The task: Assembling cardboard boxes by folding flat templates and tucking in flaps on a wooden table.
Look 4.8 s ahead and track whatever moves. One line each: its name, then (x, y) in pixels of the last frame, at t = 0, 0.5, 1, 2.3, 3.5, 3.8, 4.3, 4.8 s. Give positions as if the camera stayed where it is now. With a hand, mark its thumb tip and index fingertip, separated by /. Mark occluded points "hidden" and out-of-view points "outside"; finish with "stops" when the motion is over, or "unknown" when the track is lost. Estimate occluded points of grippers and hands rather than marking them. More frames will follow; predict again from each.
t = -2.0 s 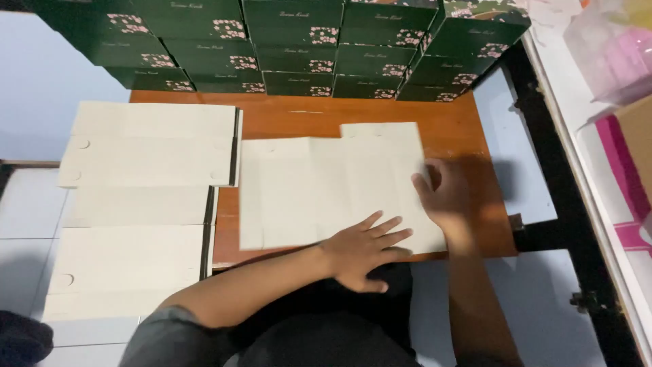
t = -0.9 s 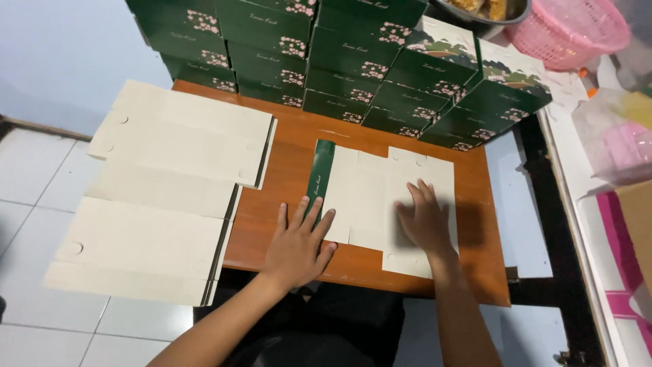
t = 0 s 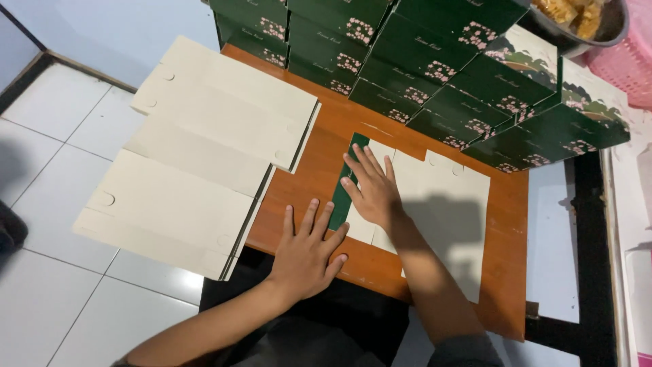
left hand: (346, 256)/(347, 227) (347, 255)/(346, 228) (346, 257)/(347, 223) (347, 257)/(346, 224) (314, 197)/(314, 183) (340, 210)/(344, 193) (388, 255)/(384, 221) (382, 225)/(375, 208)
right hand: (342, 179)/(345, 157) (342, 222)/(333, 200) (353, 200)/(337, 191) (365, 157)/(350, 147) (403, 223)/(413, 184) (392, 218)/(395, 179) (453, 165)/(450, 158) (380, 185)/(389, 161)

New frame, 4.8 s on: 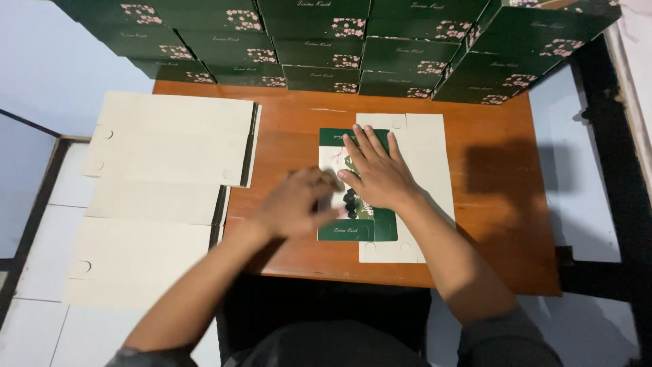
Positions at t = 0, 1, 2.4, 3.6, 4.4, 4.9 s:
green and white cardboard box template: (383, 188) (383, 186) (381, 186) (347, 186) stops
left hand: (343, 215)/(340, 196) (320, 184)/(310, 151) (328, 219)/(325, 161) (329, 225)/(323, 192) (383, 166)/(379, 139) (355, 180)/(360, 131)
right hand: (338, 170)/(346, 140) (339, 170)/(346, 140) (397, 137)/(396, 142) (392, 146)/(390, 139) (444, 137)/(461, 137) (433, 146)/(450, 124)

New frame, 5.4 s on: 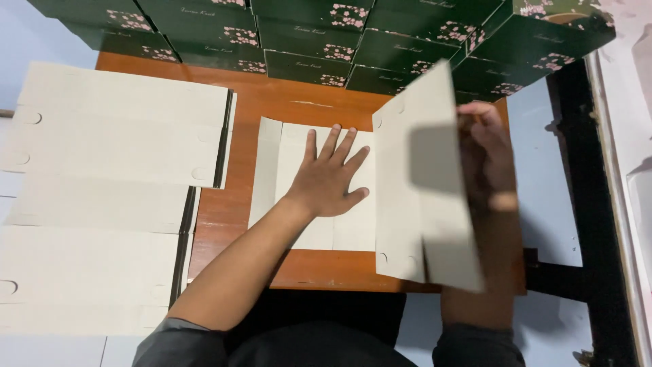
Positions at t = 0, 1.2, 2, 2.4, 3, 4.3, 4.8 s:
green and white cardboard box template: (367, 192) (319, 191) (318, 190) (317, 190) (317, 191) (309, 191) (339, 189)
left hand: (368, 190)/(365, 151) (350, 165)/(352, 132) (347, 159)/(351, 131) (347, 158)/(350, 130) (348, 158)/(351, 131) (241, 98)/(263, 96) (312, 120)/(319, 122)
right hand: (474, 125)/(465, 111) (394, 166)/(371, 151) (389, 195)/(386, 200) (386, 224)/(386, 229) (379, 243)/(380, 254) (311, 207)/(337, 151) (399, 210)/(412, 171)

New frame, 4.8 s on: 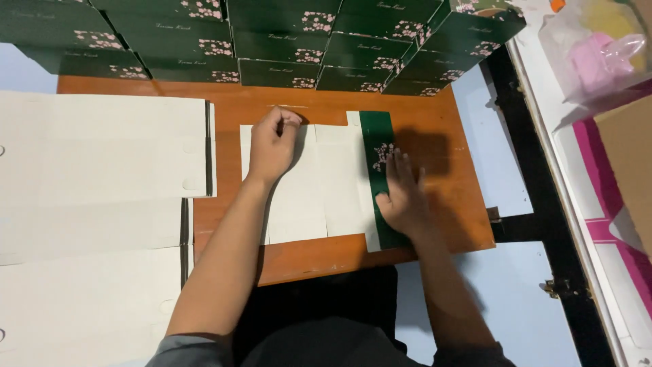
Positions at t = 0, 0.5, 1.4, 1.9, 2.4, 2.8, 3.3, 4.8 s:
green and white cardboard box template: (326, 181) (326, 184) (328, 181) (325, 181) (327, 181) (326, 179) (326, 180) (387, 173)
left hand: (294, 120)/(300, 121) (378, 190)/(375, 165) (381, 192)/(378, 161) (382, 192)/(379, 160) (381, 194)/(381, 161) (376, 177)/(376, 151) (315, 123)/(323, 106) (293, 132)/(296, 117)
right hand: (381, 194)/(387, 156) (394, 174)/(391, 151) (415, 170)/(400, 150) (416, 210)/(403, 190) (423, 238)/(408, 217) (392, 216)/(410, 202) (392, 208)/(412, 196) (321, 146)/(317, 123)

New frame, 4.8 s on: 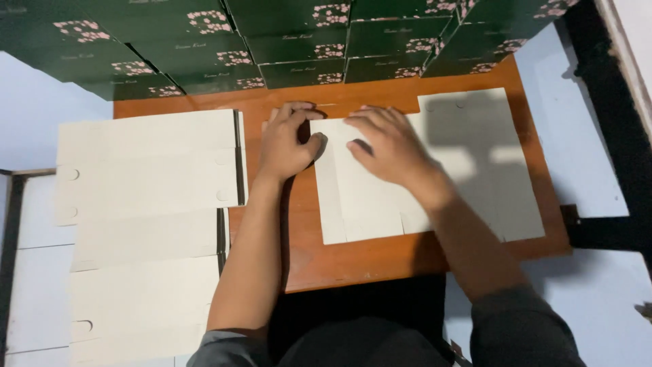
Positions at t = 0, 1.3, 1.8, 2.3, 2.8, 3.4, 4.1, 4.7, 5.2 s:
green and white cardboard box template: (426, 173) (419, 175) (418, 174) (415, 175) (417, 174) (419, 174) (418, 174) (420, 174) (412, 174)
left hand: (319, 136)/(322, 119) (317, 142)/(301, 106) (318, 135)/(302, 108) (317, 138)/(303, 108) (321, 135)/(300, 106) (318, 132)/(299, 104) (345, 137)/(302, 103) (346, 138)/(311, 104) (339, 138)/(301, 103)
right hand: (350, 147)/(344, 123) (339, 165)/(329, 149) (342, 166)/(326, 149) (342, 165)/(325, 146) (394, 125)/(381, 116) (371, 159)/(370, 161) (359, 166)/(352, 147) (370, 154)/(361, 146) (434, 115)/(426, 109)

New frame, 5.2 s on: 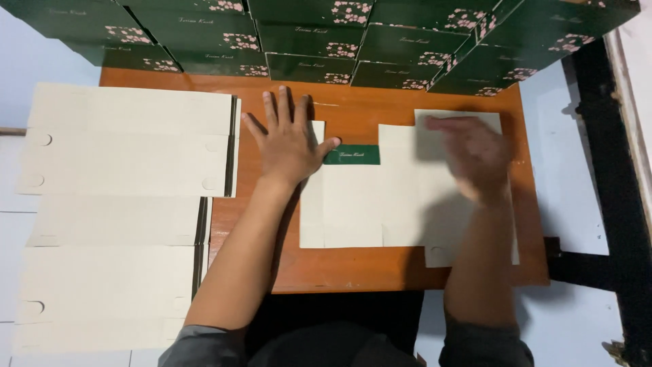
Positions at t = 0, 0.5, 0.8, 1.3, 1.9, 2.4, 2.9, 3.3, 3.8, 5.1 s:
green and white cardboard box template: (407, 188) (382, 181) (382, 183) (383, 182) (384, 184) (383, 184) (382, 184) (385, 183) (384, 183) (377, 183)
left hand: (339, 141)/(305, 99) (359, 161)/(356, 166) (353, 158)/(355, 137) (354, 161)/(351, 121) (352, 161)/(359, 145) (355, 164)/(359, 146) (372, 171)/(364, 143) (406, 179)/(411, 147) (393, 173)/(388, 143) (393, 179)/(400, 145)
right hand: (440, 133)/(432, 125) (383, 146)/(377, 122) (384, 144)/(379, 119) (393, 139)/(387, 117) (379, 164)/(380, 161) (376, 166)/(374, 145) (394, 134)/(390, 131) (424, 117)/(427, 102) (437, 117)/(438, 123) (407, 175)/(415, 143)

